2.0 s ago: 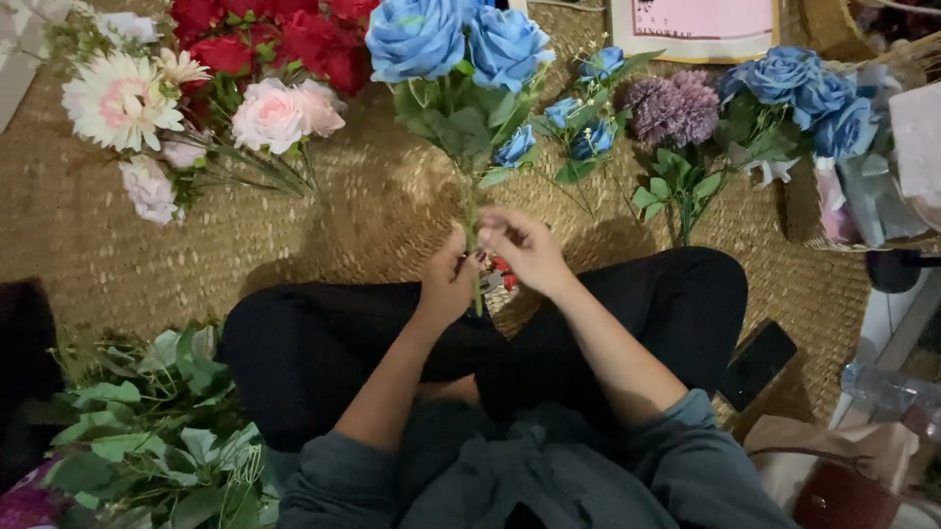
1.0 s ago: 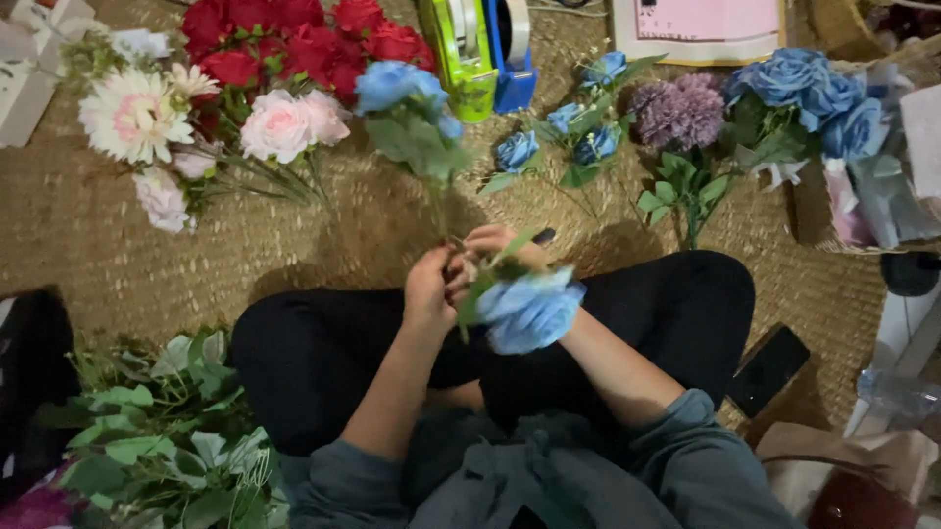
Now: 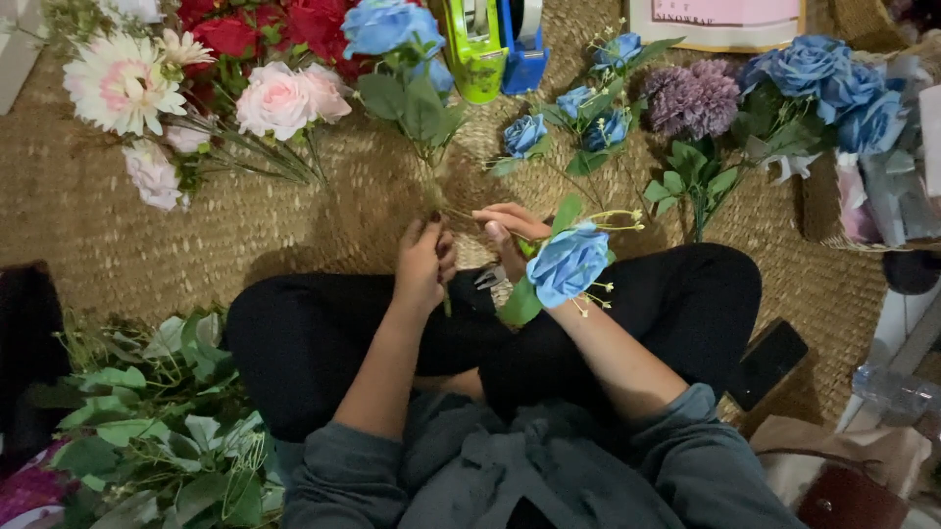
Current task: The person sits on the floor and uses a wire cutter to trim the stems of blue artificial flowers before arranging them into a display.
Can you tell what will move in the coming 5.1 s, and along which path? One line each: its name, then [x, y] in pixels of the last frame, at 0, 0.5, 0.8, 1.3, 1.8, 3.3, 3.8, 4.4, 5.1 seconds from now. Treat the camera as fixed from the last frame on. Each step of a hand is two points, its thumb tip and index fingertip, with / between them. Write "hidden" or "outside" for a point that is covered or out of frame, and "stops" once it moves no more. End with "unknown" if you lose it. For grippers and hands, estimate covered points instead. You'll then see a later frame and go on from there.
bunch of blue artificial roses: [407, 91] [357, 76] [345, 66] [279, 77] [404, 69] [556, 103] [438, 357] [492, 338] [499, 318]
red-handled wire cutter: [497, 276] [497, 276] [497, 276] [458, 246] [460, 249] [478, 242] [469, 234] [470, 233] [470, 220]
single blue rose stem: [568, 264] [568, 217] [556, 211] [593, 101] stops
left hand: [442, 211]/[445, 225] [407, 202]/[413, 224] [393, 206]/[401, 210] [364, 203]/[373, 201] [414, 216]/[411, 207] [436, 216]/[436, 207] [464, 214]/[468, 213] [452, 222]/[461, 239] [498, 253]/[478, 212]
right hand: [491, 217]/[473, 216] [516, 278]/[504, 213] [530, 247]/[526, 230] [473, 272]/[477, 216] [480, 258]/[458, 269] [467, 267]/[471, 275] [486, 255]/[483, 220] [473, 247]/[472, 226] [478, 235]/[468, 224]

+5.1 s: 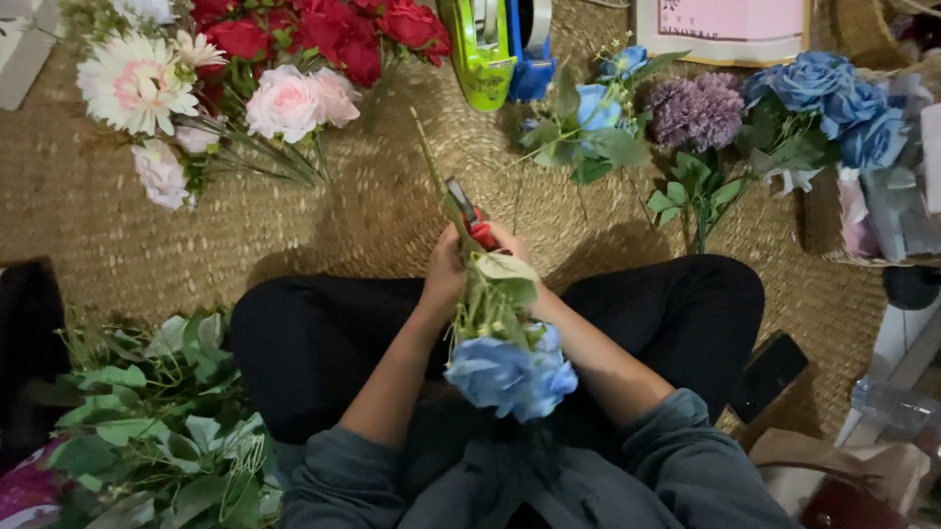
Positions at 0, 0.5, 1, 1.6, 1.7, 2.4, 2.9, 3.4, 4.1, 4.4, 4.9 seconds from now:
bunch of blue artificial roses: [500, 323] [496, 326] [548, 311] [478, 82] [432, 73] [527, 84] [509, 164] [495, 95] [555, 90] [540, 89] [571, 88]
red-handled wire cutter: [475, 225] [477, 227] [490, 220] [473, 239] [471, 234] [484, 223] [473, 226] [464, 228] [482, 210] [483, 215] [494, 209]
left hand: [501, 258]/[482, 217] [465, 236]/[473, 222] [458, 237]/[431, 216] [447, 240]/[450, 226] [450, 236]/[453, 227] [455, 235]/[444, 234] [489, 263]/[481, 254] [481, 255]/[472, 238] [432, 237]/[441, 223] [456, 238]/[437, 198] [448, 233]/[450, 231]
right hand: [482, 239]/[472, 229] [477, 244]/[476, 237] [480, 244]/[482, 244] [472, 261]/[476, 264] [468, 263]/[468, 258] [477, 245]/[481, 255] [480, 259]/[492, 265] [471, 248]/[466, 250] [479, 237]/[484, 248] [477, 240]/[484, 248] [487, 237]/[485, 237]

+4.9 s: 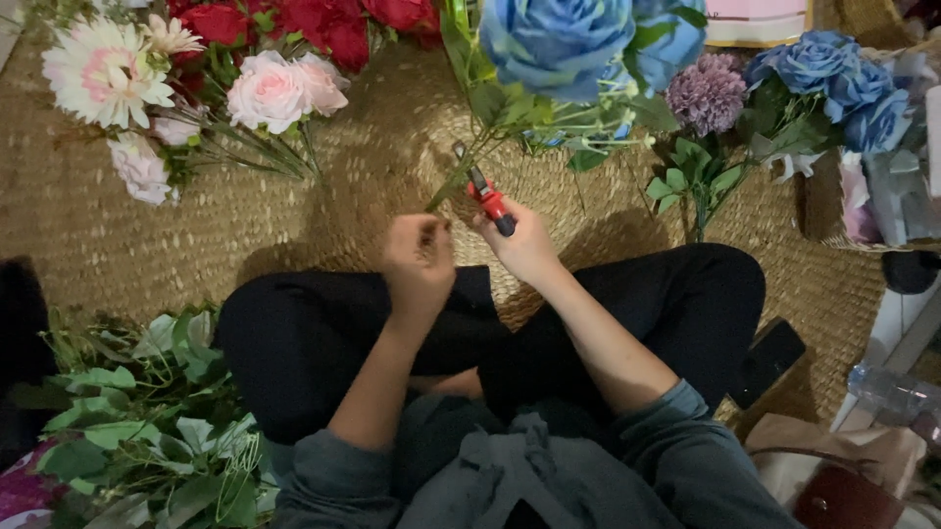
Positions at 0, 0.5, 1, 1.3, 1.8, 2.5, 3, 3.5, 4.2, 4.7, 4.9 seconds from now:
bunch of blue artificial roses: [566, 73] [559, 79] [525, 66] [467, 32] [371, 67] [367, 76] [396, 53] [533, 85] [436, 272] [464, 336] [531, 287]
red-handled wire cutter: [488, 201] [484, 211] [476, 216] [471, 222] [454, 217] [456, 217] [468, 224] [476, 238] [463, 231] [456, 227] [467, 209]
left hand: [441, 227]/[443, 225] [490, 243]/[482, 209] [441, 214]/[434, 211] [446, 218]/[450, 208] [433, 211]/[437, 220] [428, 211]/[433, 226] [435, 220]/[445, 218] [435, 229]/[439, 217] [485, 248]/[446, 220] [451, 229]/[461, 235] [450, 235]/[431, 230]
right hand: [481, 231]/[480, 231] [484, 240]/[483, 250] [471, 240]/[473, 242] [464, 244]/[468, 263] [460, 245]/[464, 241] [455, 247]/[463, 250] [466, 255]/[476, 269] [463, 270]/[474, 289] [467, 255]/[473, 242] [472, 238]/[442, 232] [470, 253]/[469, 229]

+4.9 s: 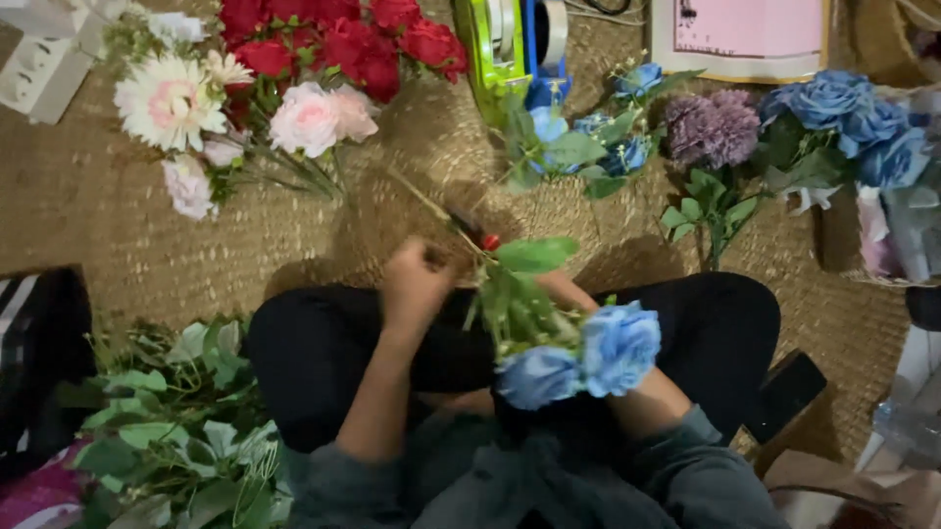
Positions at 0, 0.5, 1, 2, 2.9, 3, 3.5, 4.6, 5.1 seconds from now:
bunch of blue artificial roses: [544, 316] [519, 136] [424, 156] [411, 119] [566, 144] [510, 107] [409, 107] [343, 95] [326, 93]
red-handled wire cutter: [484, 240] [494, 242] [510, 236] [539, 277] [512, 279] [512, 279] [512, 279] [501, 273] [482, 254]
single blue rose stem: hidden hidden hidden hidden [692, 162] [681, 262] [481, 359] [531, 220] [497, 194]
left hand: [467, 264]/[449, 258] [480, 286]/[482, 278] [476, 263]/[477, 264] [438, 245]/[455, 260] [505, 276]/[510, 287] [486, 254]/[490, 269] [441, 232]/[444, 248] [403, 229]/[415, 234] [400, 226]/[413, 221]
right hand: [485, 281]/[485, 258] [504, 282]/[505, 258] [505, 251]/[515, 261] [552, 282]/[551, 281] [560, 203]/[547, 211] [536, 217]/[527, 217] [478, 313]/[468, 290] [523, 303]/[524, 275] [496, 298]/[495, 236]

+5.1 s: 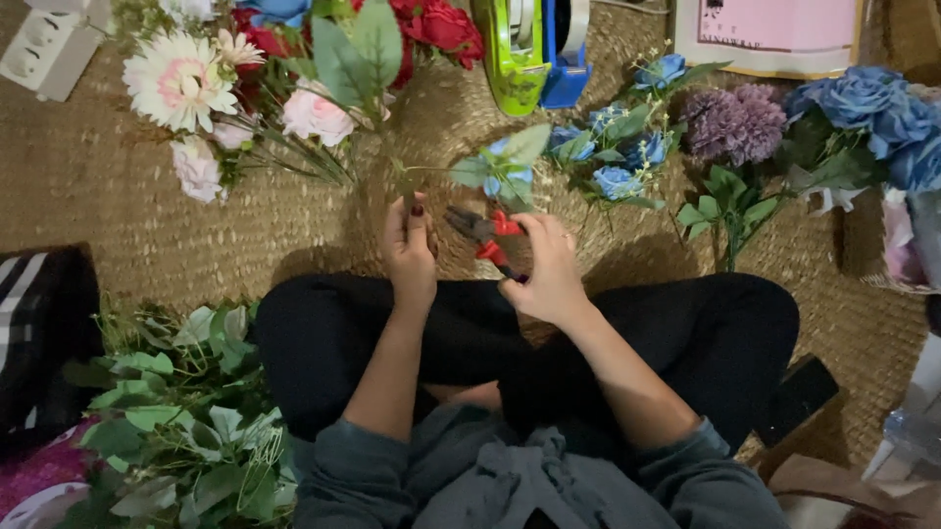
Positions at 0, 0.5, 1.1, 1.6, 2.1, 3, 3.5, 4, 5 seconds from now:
bunch of blue artificial roses: [341, 59] [447, 68] [610, 108] [626, 137] [606, 153] [602, 189] [486, 351] [525, 338] [552, 75]
red-handled wire cutter: [496, 237] [506, 254] [527, 247] [529, 251] [529, 254] [517, 249] [507, 238] [503, 239] [546, 209]
left hand: [413, 204]/[427, 199] [457, 217]/[464, 205] [474, 232]/[484, 216] [466, 230]/[479, 216] [463, 239]/[475, 219] [454, 226]/[447, 192] [510, 273]/[501, 227] [525, 261]/[506, 231] [497, 249]/[487, 274]
right hand: [509, 282]/[511, 218] [517, 301]/[487, 288] [551, 306]/[508, 285] [563, 299]/[514, 292] [548, 303]/[524, 303] [510, 285]/[508, 290] [488, 265]/[489, 220] [499, 253]/[504, 243] [533, 243]/[538, 230]

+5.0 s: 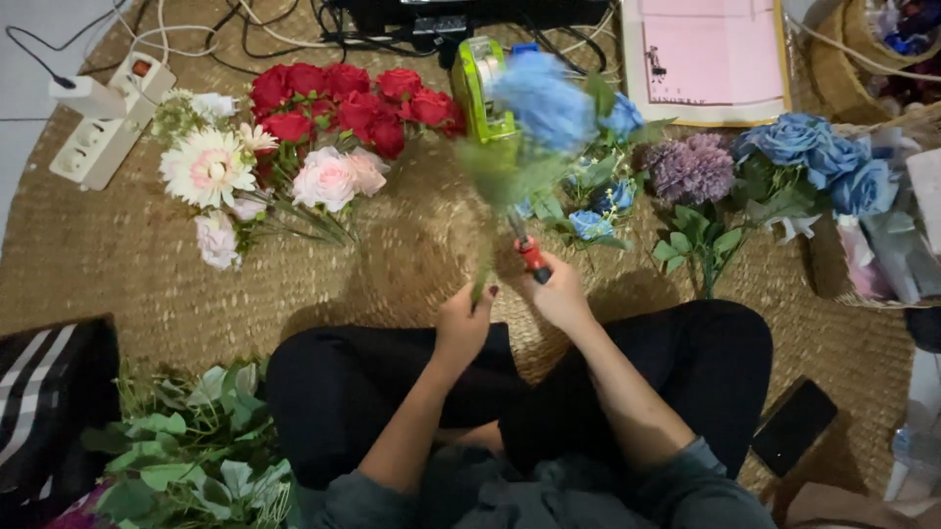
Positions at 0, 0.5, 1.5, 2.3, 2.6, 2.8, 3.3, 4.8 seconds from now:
bunch of blue artificial roses: [522, 140] [471, 189] [413, 125] [609, 202] [589, 189] [592, 192] [462, 179] [302, 177]
red-handled wire cutter: [529, 253] [521, 262] [500, 306] [505, 292] stops
single blue rose stem: hidden hidden hidden hidden hidden hidden [594, 318] [481, 253]
left hand: [488, 292]/[480, 315] [516, 286]/[504, 292] [439, 262]/[459, 275] [505, 299]/[506, 318] [512, 303]/[514, 308] [509, 303]/[515, 305] [474, 280]/[480, 293] [394, 274]/[355, 262]
right hand: [520, 284]/[524, 272] [512, 275]/[522, 284] [506, 301]/[507, 298] [542, 251]/[545, 243] [537, 251]/[538, 252] [533, 250]/[535, 255] [501, 272]/[505, 269] [505, 244]/[498, 242]

